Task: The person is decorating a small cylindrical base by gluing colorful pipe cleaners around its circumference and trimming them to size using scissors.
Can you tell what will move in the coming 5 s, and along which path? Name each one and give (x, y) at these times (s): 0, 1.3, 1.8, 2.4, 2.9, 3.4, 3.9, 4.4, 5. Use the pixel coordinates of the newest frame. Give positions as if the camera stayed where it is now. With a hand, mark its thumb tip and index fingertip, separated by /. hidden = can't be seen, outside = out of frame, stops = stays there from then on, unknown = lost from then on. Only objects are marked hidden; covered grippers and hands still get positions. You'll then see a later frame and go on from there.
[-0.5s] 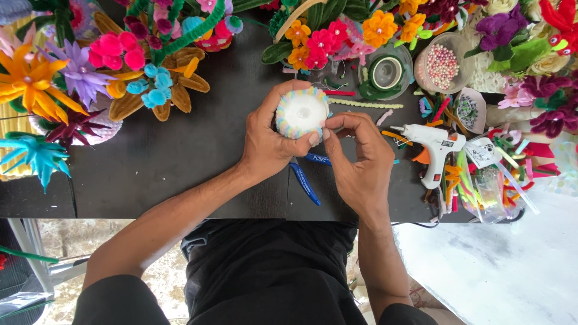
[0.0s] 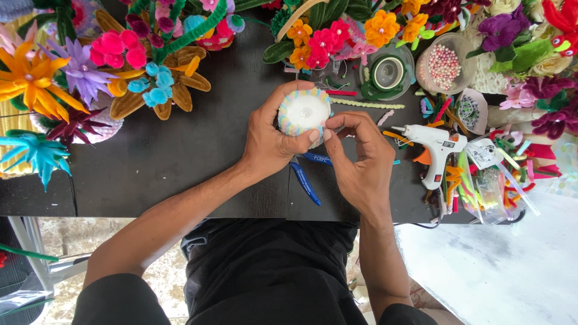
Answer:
pastel striped cylindrical base: (303, 113) (308, 126) (307, 127) (305, 118) (304, 117) (294, 104) (301, 108) (298, 109) (297, 111)
pale yellow pipe cleaner: (367, 105) (367, 105) (367, 105) (367, 105) (367, 105) (355, 102) (364, 105) (324, 140) (315, 144)
left hand: (323, 134)/(309, 84) (310, 119)/(316, 96) (303, 113)/(315, 97) (290, 93)/(314, 87) (297, 101)/(311, 92) (284, 89)/(304, 72) (302, 110)/(307, 73) (306, 114)/(301, 76) (314, 120)/(304, 85)
right hand: (327, 128)/(328, 123) (331, 118)/(322, 114) (330, 119)/(324, 109) (326, 139)/(326, 124) (327, 135)/(321, 126) (362, 109)/(360, 101) (375, 112)/(371, 112) (332, 146)/(330, 147) (317, 152)/(320, 148)

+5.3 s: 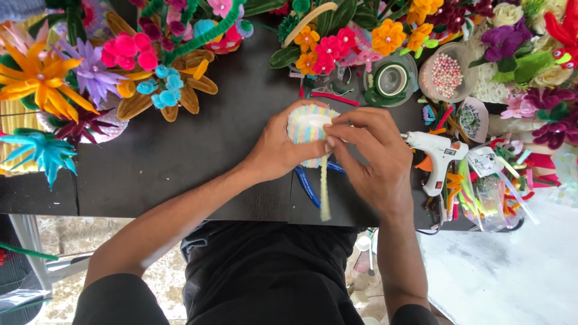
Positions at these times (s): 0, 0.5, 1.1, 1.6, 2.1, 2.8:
pastel striped cylindrical base: (312, 134) (312, 138) (311, 141) (302, 116) (306, 117) (298, 106)
pale yellow pipe cleaner: (324, 175) (322, 181) (320, 185) (319, 144) (323, 144) (332, 140)
left hand: (333, 149)/(328, 106) (329, 148)/(328, 113) (328, 157)/(326, 121) (315, 114)/(309, 90) (326, 128)/(320, 95) (315, 120)/(300, 86)
right hand: (330, 133)/(327, 130) (329, 136)/(326, 134) (329, 137)/(327, 138) (318, 155)/(325, 148) (320, 147)/(322, 149) (302, 187)/(331, 157)

